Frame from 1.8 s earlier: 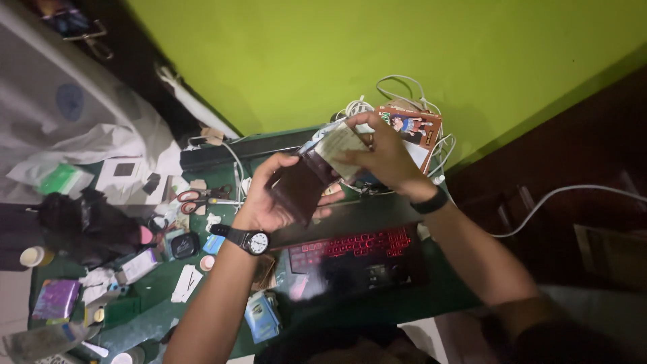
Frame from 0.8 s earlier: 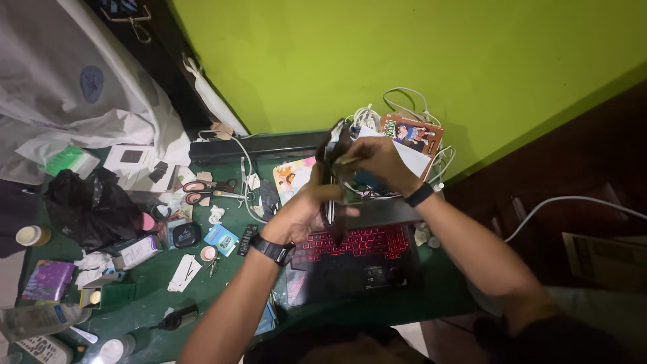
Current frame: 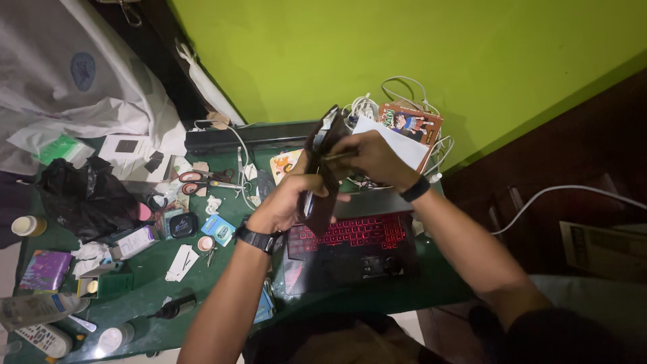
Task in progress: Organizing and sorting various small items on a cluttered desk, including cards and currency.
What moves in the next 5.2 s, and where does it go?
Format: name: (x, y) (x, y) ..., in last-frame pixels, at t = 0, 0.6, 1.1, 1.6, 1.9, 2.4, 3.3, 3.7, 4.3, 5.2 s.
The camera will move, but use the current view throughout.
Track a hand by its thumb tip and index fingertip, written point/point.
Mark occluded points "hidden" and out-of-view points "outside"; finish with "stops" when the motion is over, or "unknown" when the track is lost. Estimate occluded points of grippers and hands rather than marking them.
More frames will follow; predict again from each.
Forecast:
dark brown wallet: (320, 172) (321, 210) (312, 214) (311, 222) (305, 217) (303, 215) (318, 218) (309, 215) stops
folded greenish banknote: (337, 157) (330, 202) (325, 213) (327, 215) (318, 208) (317, 211) (329, 212) (329, 211) (338, 214) (326, 213)
left hand: (320, 190)/(327, 140) (323, 237)/(327, 178) (314, 250)/(319, 181) (303, 254)/(329, 191) (299, 253)/(318, 187) (304, 251)/(316, 186) (334, 242)/(313, 167) (287, 194)/(307, 166) (296, 193)/(319, 177) (297, 192)/(340, 207)
right hand: (337, 163)/(331, 157) (335, 210)/(324, 203) (325, 204)/(323, 197) (329, 218)/(324, 207) (321, 214)/(314, 206) (319, 216)/(312, 209) (328, 207)/(324, 198) (328, 220)/(320, 212) (331, 226)/(326, 219) (333, 200)/(319, 193)

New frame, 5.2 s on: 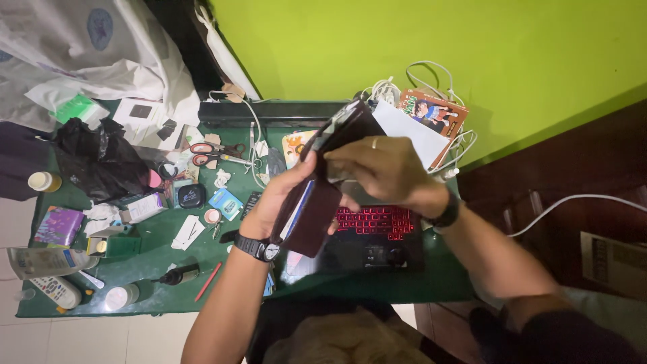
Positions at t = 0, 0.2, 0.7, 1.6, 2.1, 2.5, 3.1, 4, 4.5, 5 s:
dark brown wallet: (319, 182) (318, 182) (321, 182) (317, 177) (322, 176) (320, 183) (312, 172) (320, 153) (335, 140) (333, 114)
folded greenish banknote: (337, 176) (340, 181) (338, 184) (344, 185) (339, 165) (334, 187) (327, 161) (331, 143) (338, 131) hidden
left hand: (309, 152)/(351, 173) (306, 152)/(347, 169) (316, 161)/(336, 161) (309, 151)/(325, 135) (312, 149)/(333, 147) (314, 155)/(342, 167) (304, 139)/(341, 157) (312, 115)/(340, 123) (320, 105)/(349, 126) (301, 85)/(334, 88)
right hand: (344, 164)/(332, 154) (338, 177)/(335, 163) (337, 189)/(335, 192) (342, 189)/(329, 188) (331, 173)/(326, 168) (335, 189)/(331, 193) (324, 169)/(318, 162) (337, 136)/(334, 123) (350, 136)/(342, 125) (347, 201)/(392, 98)

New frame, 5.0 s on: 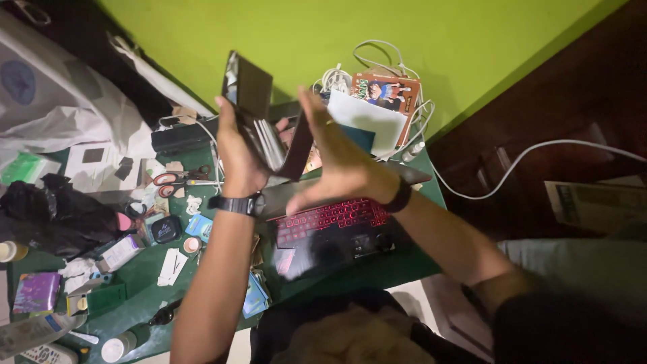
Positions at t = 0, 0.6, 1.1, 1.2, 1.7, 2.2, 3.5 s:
dark brown wallet: (263, 119) (350, 55) (411, 86) (401, 98) (399, 72) (424, 46) (402, 63)
white paper with teal booklet: (364, 125) (364, 125) (357, 108) (354, 105) (363, 96) (386, 68) (378, 42)
pink cord bundle: hidden hidden hidden hidden hidden (370, 120) (365, 135)
left hand: (217, 99)/(258, 92) (352, 82)/(348, 47) (356, 125)/(343, 121) (359, 126)/(347, 117) (348, 99)/(340, 95) (371, 80)/(361, 75) (251, 126)/(251, 123)
right hand: (293, 207)/(306, 93) (367, 63)/(383, 13) (418, 85)/(413, 71) (407, 96)/(402, 83) (402, 76)/(403, 59) (425, 47)/(432, 36) (366, 126)/(368, 126)

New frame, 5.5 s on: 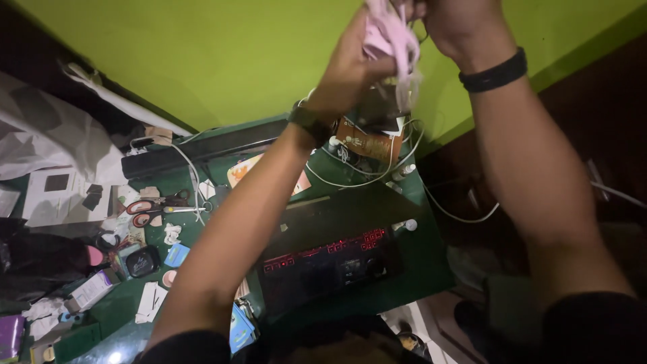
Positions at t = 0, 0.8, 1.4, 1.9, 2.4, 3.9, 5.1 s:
pink cord bundle: (392, 45) (353, 122) (350, 105) stops
black plastic bag: (42, 271) (42, 271) (42, 271) (42, 271) (42, 271) (2, 258) (36, 264)
left hand: (396, 57)/(400, 21) (356, 111)/(361, 96) (332, 129)/(326, 90) (118, 329)/(102, 309) outside outside outside

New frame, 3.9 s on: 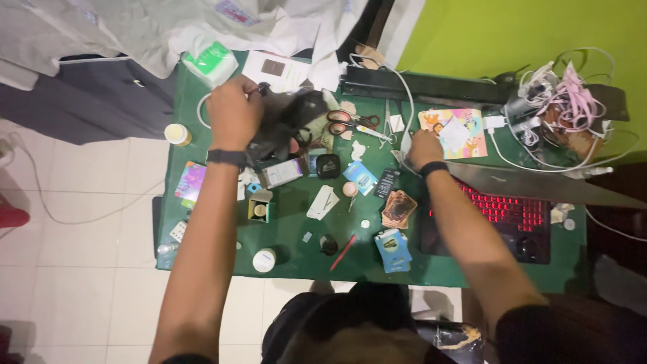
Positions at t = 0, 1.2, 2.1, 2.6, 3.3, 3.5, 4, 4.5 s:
black plastic bag: (283, 121) (329, 136) (210, 143) (275, 156) (235, 143) (239, 150) (286, 172) (272, 133)
small crumpled white tissue: (358, 151) hidden (348, 149) (268, 120) hidden hidden hidden hidden
white paper strips: (322, 202) (322, 202) (322, 202) (322, 202) (310, 208) (304, 197) hidden hidden
left hand: (253, 93)/(252, 92) (292, 129)/(301, 129) (169, 150)/(156, 135) (226, 136)/(226, 106) (191, 119)/(185, 104) (194, 125)/(190, 110) (275, 136)/(279, 121) (193, 108)/(191, 101)
right hand: (415, 148)/(418, 143) (347, 122)/(342, 124) (348, 155)/(352, 151) (270, 123)/(267, 114) (314, 217)/(300, 198) (317, 201)/(315, 190) (300, 161)/(302, 151) (314, 144)/(318, 124)

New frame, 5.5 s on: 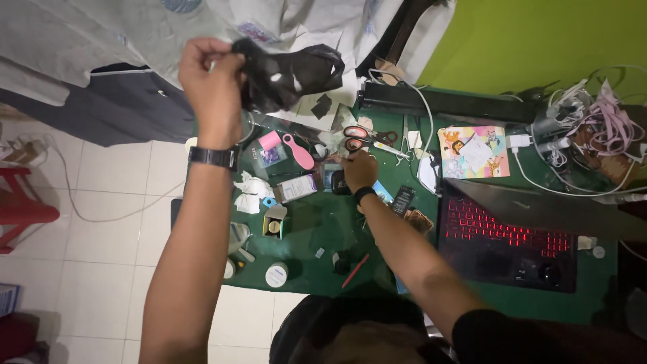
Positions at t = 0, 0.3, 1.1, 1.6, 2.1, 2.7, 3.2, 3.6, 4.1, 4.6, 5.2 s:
black plastic bag: (286, 77) (291, 102) stops
crumpled pale banknote: hidden hidden (259, 202) (314, 233) (334, 228) stops
small black square case: (341, 183) (341, 183) (342, 195) (361, 172) (375, 167) stops
green trading card: (330, 177) (330, 177) (330, 177) (330, 177) (343, 174) (366, 178) (365, 152) (324, 168) (351, 202) (404, 239) (411, 271)
pink and brown trading cards: hidden hidden hidden (319, 184) (328, 183) (309, 196) (296, 203) (285, 195) hidden hidden hidden
left hand: (238, 59)/(225, 49) (255, 95)/(244, 86) (266, 208)/(272, 203) (309, 246)/(313, 237) (334, 250)/(333, 228) (304, 194)/(312, 185) (302, 206)/(294, 179) (293, 200)/(303, 180) (350, 224)/(343, 193) (470, 320)/(435, 236) (484, 339)/(454, 279)
right hand: (337, 158)/(351, 161) (360, 164)/(364, 164) (334, 210)/(342, 177) (351, 191)/(357, 166) (346, 188)/(349, 179) (369, 195)/(369, 190) (372, 185)/(372, 186) (329, 203)/(333, 203) (361, 219)/(352, 227) (438, 261)/(426, 262) (435, 281)/(431, 295)

